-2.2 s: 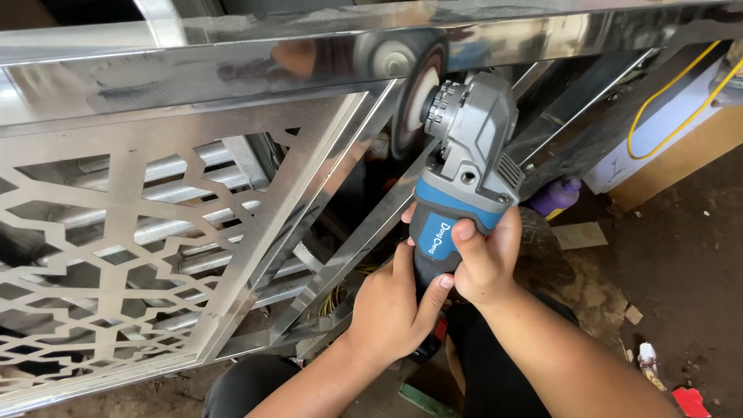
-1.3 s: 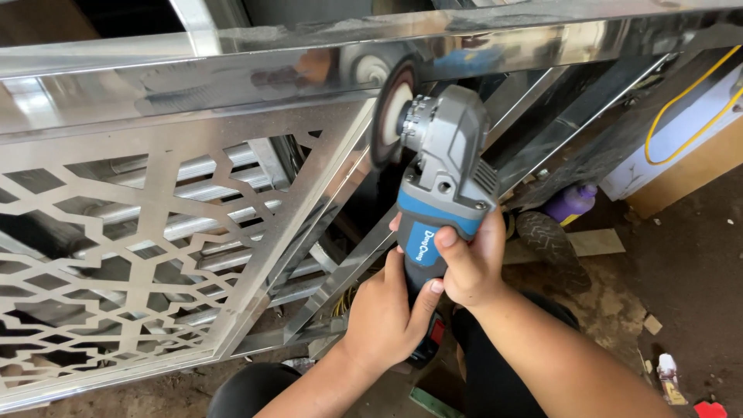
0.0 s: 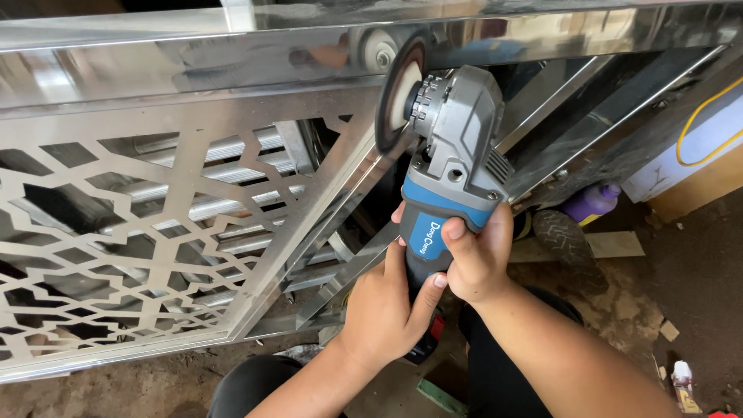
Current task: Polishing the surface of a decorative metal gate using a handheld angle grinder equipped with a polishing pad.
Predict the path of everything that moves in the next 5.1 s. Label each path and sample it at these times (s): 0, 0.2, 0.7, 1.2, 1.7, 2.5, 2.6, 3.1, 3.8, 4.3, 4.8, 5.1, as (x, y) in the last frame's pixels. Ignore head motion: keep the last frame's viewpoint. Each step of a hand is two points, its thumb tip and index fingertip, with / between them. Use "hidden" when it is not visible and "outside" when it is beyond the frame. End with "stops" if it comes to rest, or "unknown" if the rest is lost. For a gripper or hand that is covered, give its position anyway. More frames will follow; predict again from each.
blue and gray angle grinder: (449, 200) (440, 203) (416, 202) (391, 207) (362, 212) (395, 205) (405, 204) (461, 199) (424, 204) (377, 213) (365, 213) (404, 205)
left hand: (441, 278)/(410, 247) (435, 280)/(405, 250) (418, 279)/(388, 256) (399, 280)/(371, 263) (376, 284)/(351, 263) (399, 285)/(368, 256) (407, 283)/(376, 256) (449, 280)/(415, 243) (429, 283)/(399, 266) (391, 284)/(365, 270) (380, 285)/(352, 263) (407, 282)/(376, 254)
right hand: (445, 225)/(417, 208) (436, 226)/(408, 213) (412, 228)/(395, 192) (387, 230)/(392, 179) (356, 236)/(359, 186) (389, 232)/(373, 192) (399, 228)/(394, 183) (456, 221)/(440, 179) (426, 228)/(416, 185) (374, 235)/(384, 183) (356, 236)/(362, 187) (396, 230)/(384, 196)

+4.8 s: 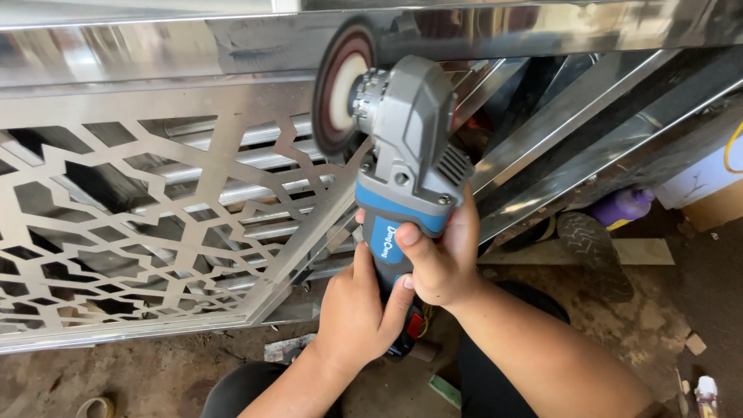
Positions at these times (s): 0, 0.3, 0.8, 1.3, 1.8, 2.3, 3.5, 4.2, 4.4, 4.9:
blue and gray angle grinder: (402, 206) (443, 199) (513, 196) (521, 188) (470, 200) (461, 195) (557, 182) (491, 193) (478, 196) (493, 188)
left hand: (410, 279)/(381, 256) (438, 278)/(405, 248) (483, 293)/(450, 236) (486, 292)/(453, 238) (464, 288)/(423, 247) (457, 285)/(417, 244) (518, 277)/(481, 237) (480, 285)/(439, 242) (474, 286)/(432, 244) (480, 287)/(436, 229)
right hand: (401, 229)/(406, 179) (444, 226)/(426, 190) (513, 220)/(498, 180) (521, 214)/(495, 180) (470, 226)/(446, 197) (461, 221)/(472, 173) (557, 204)/(566, 144) (486, 224)/(496, 166) (478, 235)/(502, 163) (513, 236)/(468, 187)

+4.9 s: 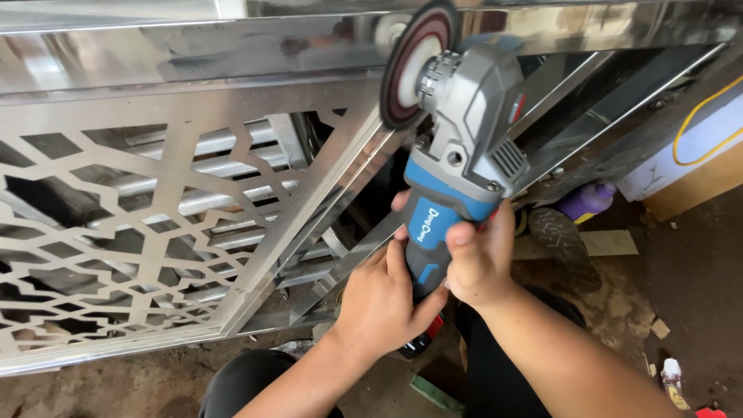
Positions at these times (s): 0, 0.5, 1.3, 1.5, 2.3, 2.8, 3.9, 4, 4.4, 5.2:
blue and gray angle grinder: (449, 188) (502, 181) (454, 191) (431, 196) (478, 190) (498, 185) (420, 198) (406, 194) (378, 195) (392, 200)
left hand: (445, 285)/(401, 231) (476, 280)/(443, 238) (449, 286)/(408, 237) (440, 286)/(401, 241) (460, 289)/(426, 232) (473, 283)/(443, 228) (428, 292)/(389, 241) (420, 289)/(377, 236) (404, 290)/(364, 256) (408, 285)/(369, 242)
right hand: (458, 234)/(422, 188) (549, 214)/(464, 203) (434, 224)/(441, 180) (425, 231)/(430, 180) (465, 213)/(458, 184) (489, 203)/(483, 179) (410, 225)/(423, 176) (395, 224)/(410, 173) (365, 226)/(389, 170) (376, 230)/(405, 166)

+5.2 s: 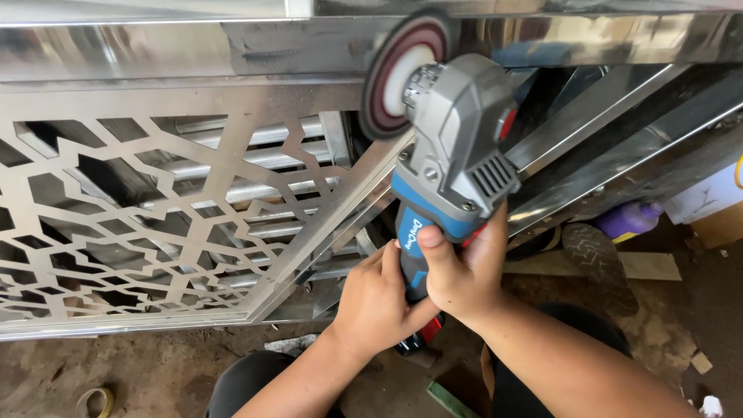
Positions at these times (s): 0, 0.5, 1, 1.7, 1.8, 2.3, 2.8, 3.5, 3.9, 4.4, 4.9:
blue and gray angle grinder: (438, 203) (389, 207) (395, 206) (463, 201) (458, 200) (396, 207) (360, 210) (456, 197) (465, 194) (393, 204) (372, 202)
left hand: (444, 291)/(406, 244) (411, 291)/(374, 260) (413, 293)/(377, 267) (461, 291)/(423, 245) (460, 289)/(422, 242) (417, 292)/(381, 261) (391, 292)/(352, 270) (451, 297)/(413, 243) (460, 294)/(419, 241) (419, 293)/(377, 255) (405, 288)/(362, 264)
right hand: (427, 233)/(459, 170) (379, 237)/(407, 169) (383, 238)/(411, 170) (458, 230)/(478, 179) (453, 227)/(479, 171) (390, 237)/(416, 170) (347, 239)/(375, 172) (444, 229)/(457, 175) (448, 225)/(466, 172) (380, 234)/(411, 166) (368, 233)/(391, 166)

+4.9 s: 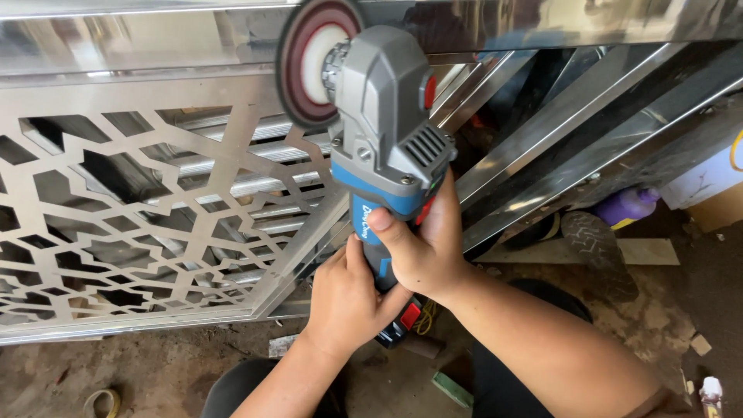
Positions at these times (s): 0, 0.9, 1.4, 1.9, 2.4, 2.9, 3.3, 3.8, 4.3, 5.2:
blue and gray angle grinder: (378, 187) (423, 170) (358, 181) (421, 163) (448, 161) (379, 178) (395, 176) (415, 179) (373, 191) (505, 227)
left hand: (411, 273)/(369, 250) (444, 264)/(396, 226) (397, 264)/(353, 239) (436, 252)/(393, 223) (455, 250)/(413, 214) (410, 258)/(367, 238) (423, 261)/(377, 232) (439, 265)/(396, 234) (410, 270)/(368, 242) (476, 353)/(477, 333)
right hand: (379, 213)/(398, 149) (428, 197)/(444, 132) (360, 204)/(379, 136) (411, 191)/(445, 108) (439, 187)/(466, 112) (381, 204)/(398, 131) (390, 200)/(421, 119) (408, 203)/(442, 125) (376, 215)/(397, 145) (563, 281)/(433, 243)

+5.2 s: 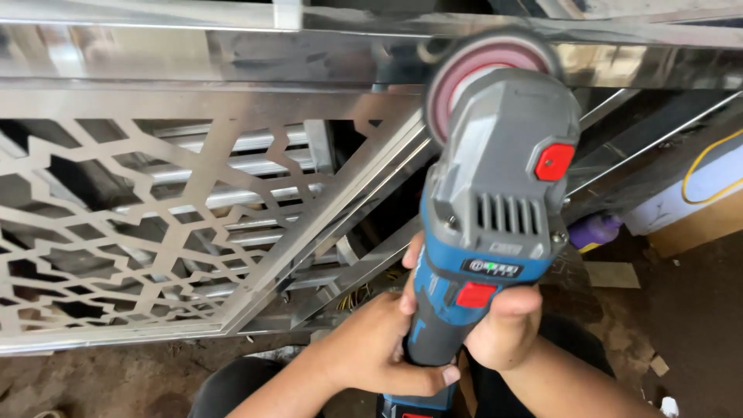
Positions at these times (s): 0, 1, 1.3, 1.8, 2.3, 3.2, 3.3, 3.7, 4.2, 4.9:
blue and gray angle grinder: (481, 250) (450, 197) (430, 199) (467, 189) (426, 192) (504, 175) (516, 172) (513, 178) (439, 187) (436, 187)
left hand: (451, 373)/(452, 353) (439, 298)/(419, 236) (431, 295)/(407, 237) (443, 289)/(425, 238) (427, 286)/(405, 233) (445, 302)/(430, 240) (447, 303)/(435, 241) (450, 317)/(440, 243) (422, 315)/(407, 245) (416, 311)/(402, 244)
right hand: (532, 305)/(412, 263) (429, 237)/(408, 206) (409, 238)/(393, 215) (455, 226)/(425, 188) (410, 230)/(394, 185) (507, 210)/(469, 159) (523, 208)/(476, 165) (526, 209)/(463, 185) (438, 223)/(414, 165) (434, 222)/(411, 161)

